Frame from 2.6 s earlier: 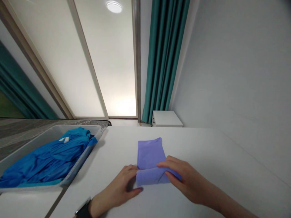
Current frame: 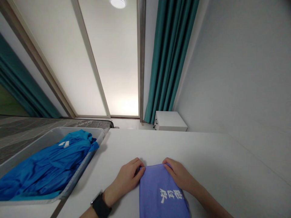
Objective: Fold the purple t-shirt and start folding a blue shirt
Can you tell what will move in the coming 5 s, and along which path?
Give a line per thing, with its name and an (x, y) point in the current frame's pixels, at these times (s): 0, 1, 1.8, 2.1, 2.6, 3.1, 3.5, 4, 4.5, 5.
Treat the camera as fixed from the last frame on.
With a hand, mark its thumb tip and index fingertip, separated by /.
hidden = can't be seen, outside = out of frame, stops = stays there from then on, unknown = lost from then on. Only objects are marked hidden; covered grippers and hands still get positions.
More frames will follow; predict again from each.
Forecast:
purple t-shirt: (161, 191) (160, 191) (159, 191) (159, 191) (159, 191) (158, 190) (158, 190) (155, 186) (150, 178) (149, 168)
left hand: (144, 168)/(144, 172) (138, 168)/(141, 171) (136, 169)/(137, 172) (136, 169)/(138, 171) (137, 168)/(137, 172) (136, 167)/(138, 171) (150, 187)/(154, 169) unknown
right hand: (165, 165)/(163, 169) (163, 162)/(159, 163) (163, 161)/(160, 161) (165, 162)/(161, 162) (163, 164)/(162, 166) (163, 162)/(163, 166) (167, 168)/(161, 162) (157, 180)/(154, 164) (164, 176)/(159, 163) (166, 191)/(161, 178)

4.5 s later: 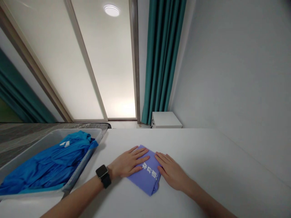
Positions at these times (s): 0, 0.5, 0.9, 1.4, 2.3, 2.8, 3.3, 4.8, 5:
purple t-shirt: (145, 168) (145, 160) stops
left hand: (142, 169)/(151, 157) (146, 174)/(150, 156) (132, 180)/(135, 169) (131, 179)/(134, 172) (131, 175)/(133, 174) (130, 179)/(133, 173) (127, 177)/(133, 176) (127, 173)/(132, 168) (125, 180)/(131, 178)
right hand: (159, 166)/(154, 156) (160, 179)/(156, 169) (159, 177)/(157, 174) (148, 177)/(146, 170) (137, 176)/(139, 171) (139, 174)/(139, 172) (135, 177)/(138, 171) (137, 173)/(137, 172) (137, 173)/(138, 172)

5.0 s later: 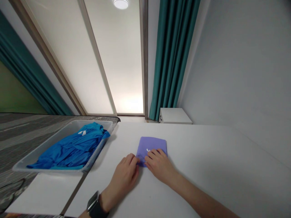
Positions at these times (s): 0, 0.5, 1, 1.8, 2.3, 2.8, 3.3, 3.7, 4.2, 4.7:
left hand: (134, 168)/(140, 167) (138, 181)/(143, 166) (141, 178)/(144, 167) (143, 165)/(144, 164) (141, 166)/(142, 164) (156, 158)/(156, 144) (155, 161)/(158, 146) (152, 151)/(154, 138) (163, 161)/(161, 144) (146, 143)/(148, 134)
right hand: (145, 163)/(146, 162) (147, 162)/(148, 163) (147, 165)/(142, 159) (150, 168)/(144, 158) (152, 170)/(144, 160) (160, 160)/(155, 149) (164, 154)/(159, 146) (171, 147)/(165, 143) (167, 143)/(169, 146) (171, 143)/(169, 143)

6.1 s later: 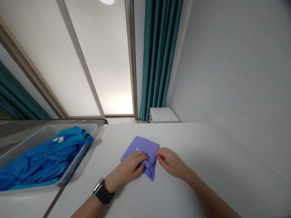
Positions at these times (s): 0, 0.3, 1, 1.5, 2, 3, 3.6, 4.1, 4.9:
left hand: (142, 165)/(150, 162) (143, 158)/(148, 154) (143, 158)/(148, 155) (143, 159)/(148, 155) (143, 159)/(149, 156) (144, 167)/(151, 160) (148, 172)/(152, 163) (148, 178)/(155, 162) (152, 182)/(158, 167)
right hand: (158, 157)/(155, 160) (156, 180)/(152, 177) (157, 170)/(154, 173) (152, 177)/(155, 178) (155, 171)/(155, 175) (159, 179)/(152, 174) (163, 179)/(154, 172) (162, 181)/(154, 175) (162, 182)/(157, 181)

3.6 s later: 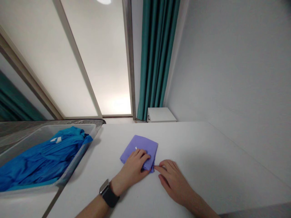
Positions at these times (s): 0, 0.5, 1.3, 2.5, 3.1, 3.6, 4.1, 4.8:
purple t-shirt: (140, 153) (140, 153) (140, 154) (145, 160) (145, 166) (148, 164) (152, 169) (152, 168)
left hand: (147, 169)/(151, 161) (147, 175)/(153, 159) (152, 178)/(157, 164) (153, 183)/(152, 162) (141, 155)/(145, 142) (139, 161)/(138, 150) (132, 151)/(134, 152) (132, 152)/(135, 151)
right hand: (161, 176)/(153, 169) (161, 177)/(153, 172) (161, 178)/(156, 178) (164, 166)/(163, 170) (159, 158)/(160, 154) (156, 147)/(154, 141) (158, 150)/(154, 143) (137, 183)/(138, 183)

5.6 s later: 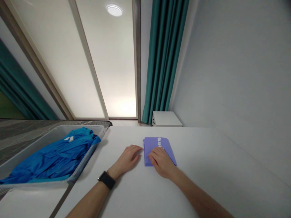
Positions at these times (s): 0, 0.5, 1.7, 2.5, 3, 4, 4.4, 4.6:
left hand: (138, 155)/(143, 150) (138, 154)/(144, 150) (140, 157)/(147, 156) (139, 165)/(146, 164) (139, 167)/(147, 166) (138, 166)/(147, 162) (143, 159)/(149, 152) (143, 157)/(149, 150)
right hand: (150, 157)/(149, 159) (159, 150)/(156, 151) (146, 164)/(146, 162) (148, 160)/(147, 161) (151, 161)/(148, 161) (150, 161)/(149, 163) (153, 156)/(152, 157) (155, 154)/(154, 154)

